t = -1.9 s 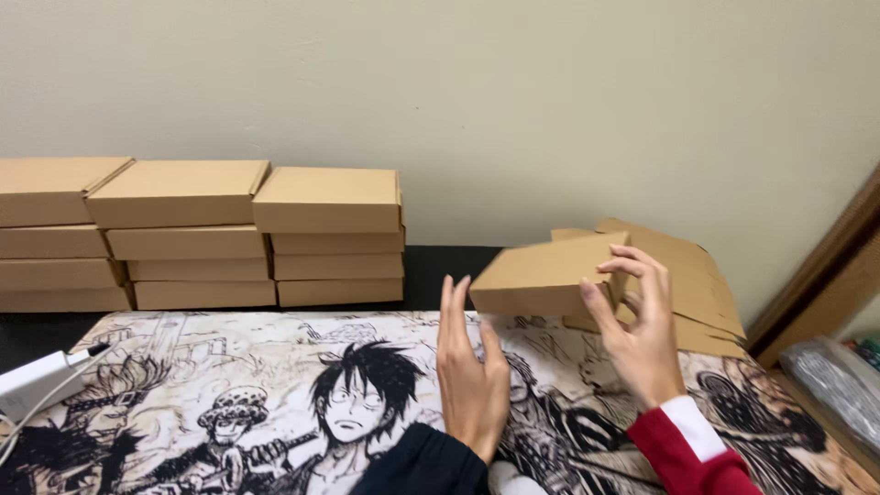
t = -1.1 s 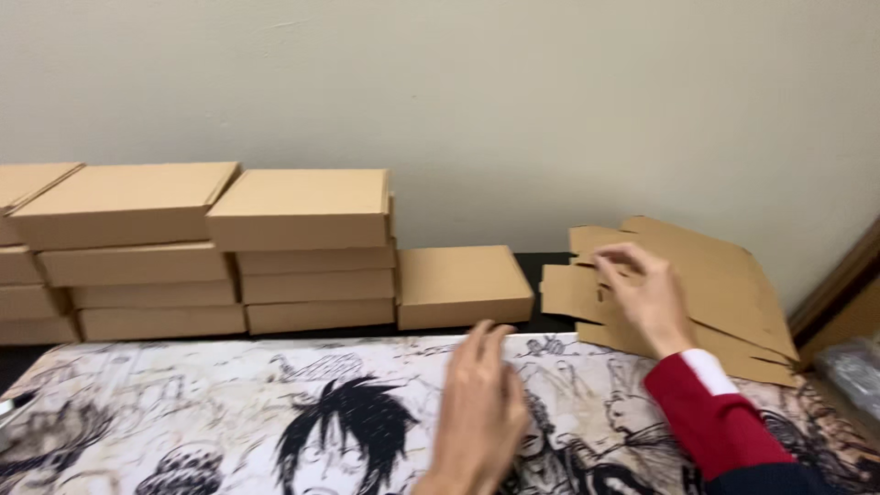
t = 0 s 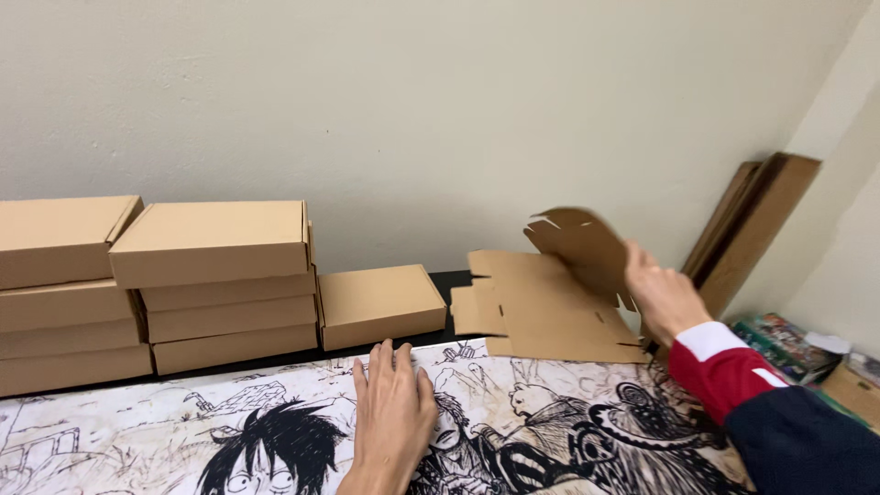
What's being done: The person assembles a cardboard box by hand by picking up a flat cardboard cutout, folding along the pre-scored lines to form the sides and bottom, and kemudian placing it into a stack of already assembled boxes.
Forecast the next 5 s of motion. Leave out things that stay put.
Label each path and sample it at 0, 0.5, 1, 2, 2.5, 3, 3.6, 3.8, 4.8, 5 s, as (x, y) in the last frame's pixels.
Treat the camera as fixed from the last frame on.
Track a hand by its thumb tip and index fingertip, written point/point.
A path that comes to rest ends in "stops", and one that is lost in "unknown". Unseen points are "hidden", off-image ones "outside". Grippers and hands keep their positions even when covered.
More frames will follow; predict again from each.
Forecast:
flat cardboard cutout: (588, 257) (763, 260) outside outside outside stops
left hand: (421, 374)/(406, 347) (426, 355)/(430, 337) (474, 447)/(457, 403) (504, 434)/(479, 388) (483, 409)/(459, 371) stops
right hand: (651, 281)/(631, 250) outside unknown

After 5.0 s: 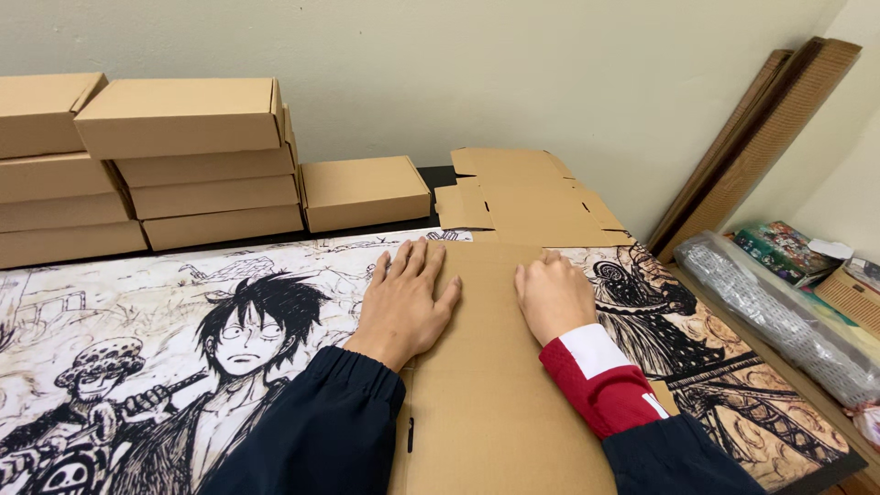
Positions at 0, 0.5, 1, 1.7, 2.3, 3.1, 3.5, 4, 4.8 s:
left hand: (461, 278)/(442, 250) (462, 278)/(443, 248) (460, 279)/(441, 253) (457, 279)/(440, 250) (423, 292)/(421, 227) (451, 247)/(432, 234) (464, 257)/(437, 245) (465, 254)/(439, 245) (467, 294)/(435, 274)
right hand: (518, 270)/(540, 271) (515, 280)/(523, 293) (506, 270)/(522, 273) (501, 278)/(503, 285) (440, 277)/(446, 260) (422, 331)/(425, 295) (424, 334)/(433, 272) (430, 330)/(456, 262) (433, 336)/(487, 279)

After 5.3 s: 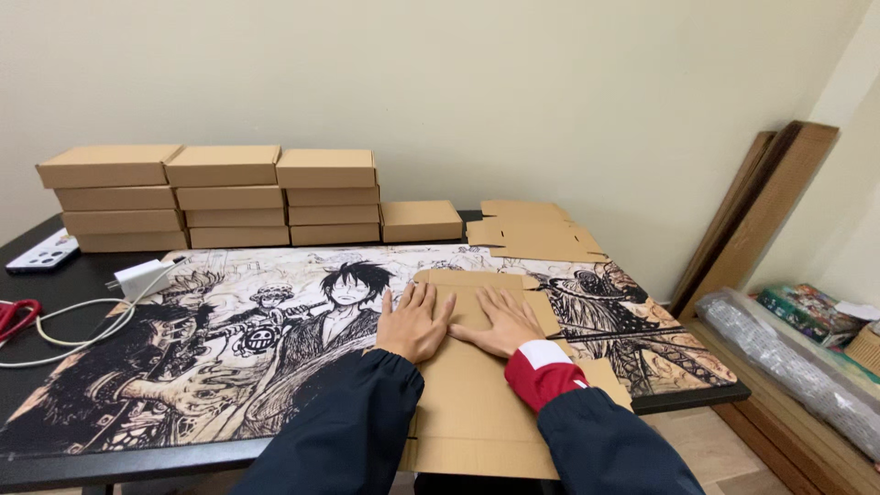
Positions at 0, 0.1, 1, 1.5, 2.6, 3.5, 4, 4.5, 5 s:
flat cardboard cutout: (476, 357) (469, 355) (475, 358) (475, 349) (476, 326) (473, 324) (472, 323) (466, 326) (466, 335)
left hand: (455, 297)/(432, 288) (451, 304)/(430, 288) (453, 317)/(435, 322) (456, 323)/(438, 304) (464, 312)/(445, 294) (460, 317)/(445, 311) (448, 319)/(435, 336) (447, 326)/(437, 334) (447, 315)/(439, 303)
right hand: (449, 324)/(480, 293) (463, 314)/(501, 294) (507, 315)/(521, 305) (507, 315)/(520, 320) (511, 301)/(522, 308) (512, 303)/(510, 310) (505, 306)/(500, 315) (481, 309)/(486, 320) (427, 337)/(437, 331)

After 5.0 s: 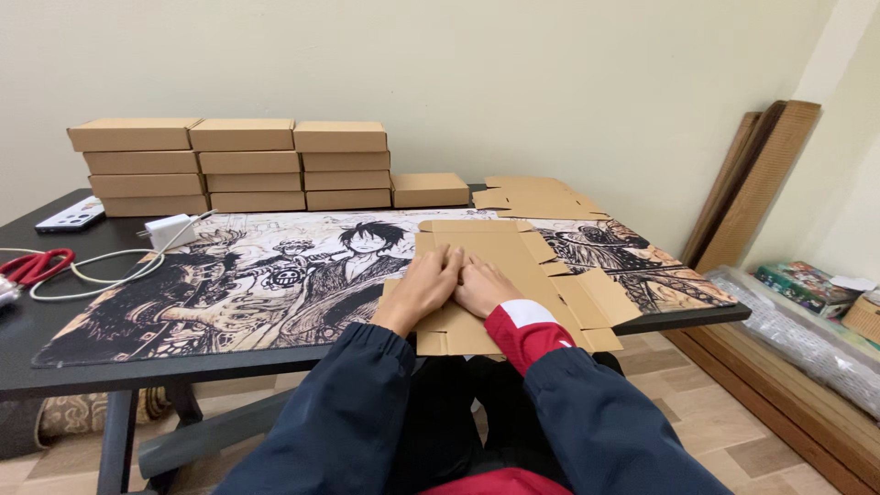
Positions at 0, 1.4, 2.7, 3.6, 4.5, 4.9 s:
flat cardboard cutout: (481, 279) (517, 258) (515, 230) (515, 215) (528, 228) (529, 225)
left hand: (465, 252)/(455, 250) (477, 223)/(485, 224) (470, 224)/(485, 219) (462, 216)/(472, 206) (474, 221)/(481, 220) (483, 218)/(479, 224)
right hand: (444, 283)/(452, 282) (476, 262)/(476, 253) (484, 255)/(468, 235) (464, 258)/(469, 228) (456, 272)/(465, 243) (462, 280)/(475, 231)

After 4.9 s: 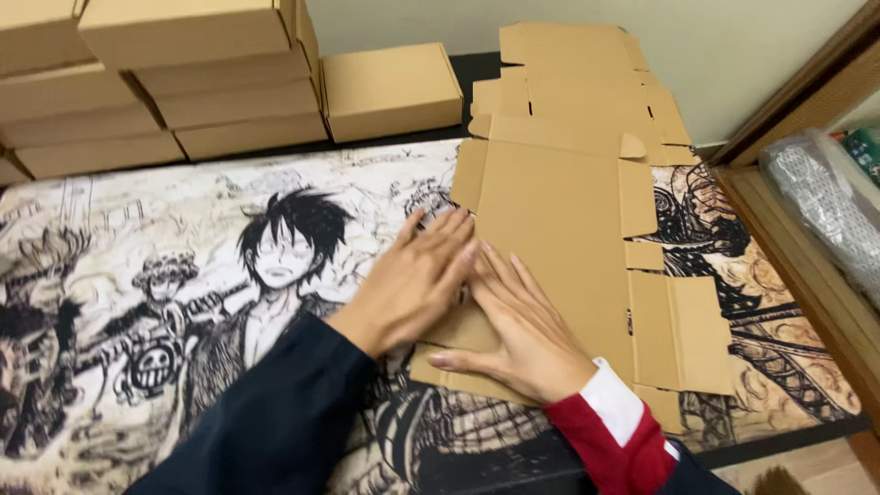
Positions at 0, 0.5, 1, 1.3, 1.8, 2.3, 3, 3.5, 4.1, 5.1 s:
flat cardboard cutout: (550, 254) (543, 245) (544, 251) (546, 248) (547, 250) (547, 255) (519, 318) (504, 313) (494, 311) (494, 311)
left hand: (472, 252)/(471, 218) (498, 296)/(483, 214) (503, 314)/(487, 224) (530, 355)/(523, 247) (526, 353)/(518, 250) (531, 361)/(520, 255) (626, 453)/(633, 428) (599, 365)/(605, 379) (542, 279)/(559, 285) (563, 296)/(551, 273)
right hand: (433, 360)/(461, 247) (492, 356)/(513, 251) (616, 422)/(623, 283) (614, 368)/(620, 278) (659, 378)/(665, 284) (659, 347)/(665, 289) (597, 284)/(608, 229) (520, 220)/(521, 170) (526, 165)/(499, 116) (628, 188)/(589, 142)

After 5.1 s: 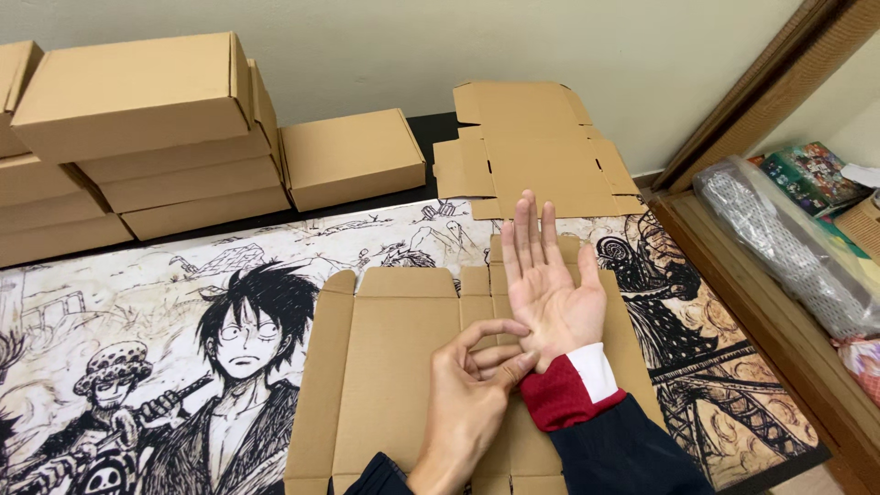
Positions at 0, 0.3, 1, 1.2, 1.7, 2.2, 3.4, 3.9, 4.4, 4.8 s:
left hand: (540, 356)/(527, 333) (557, 378)/(530, 335) (561, 376)/(551, 347) (560, 376)/(552, 346) (556, 374)/(549, 343) (553, 379)/(557, 364) (551, 384)/(560, 361) (549, 376)/(557, 353) (562, 377)/(556, 339) (579, 391)/(564, 356)
right hand: (588, 243)/(548, 204) (591, 243)/(553, 204) (621, 228)/(574, 194) (619, 228)/(573, 194) (620, 226)/(564, 196) (618, 228)/(565, 200) (618, 229)/(566, 202) (617, 228)/(566, 201) (618, 229)/(569, 202) (624, 235)/(580, 209)

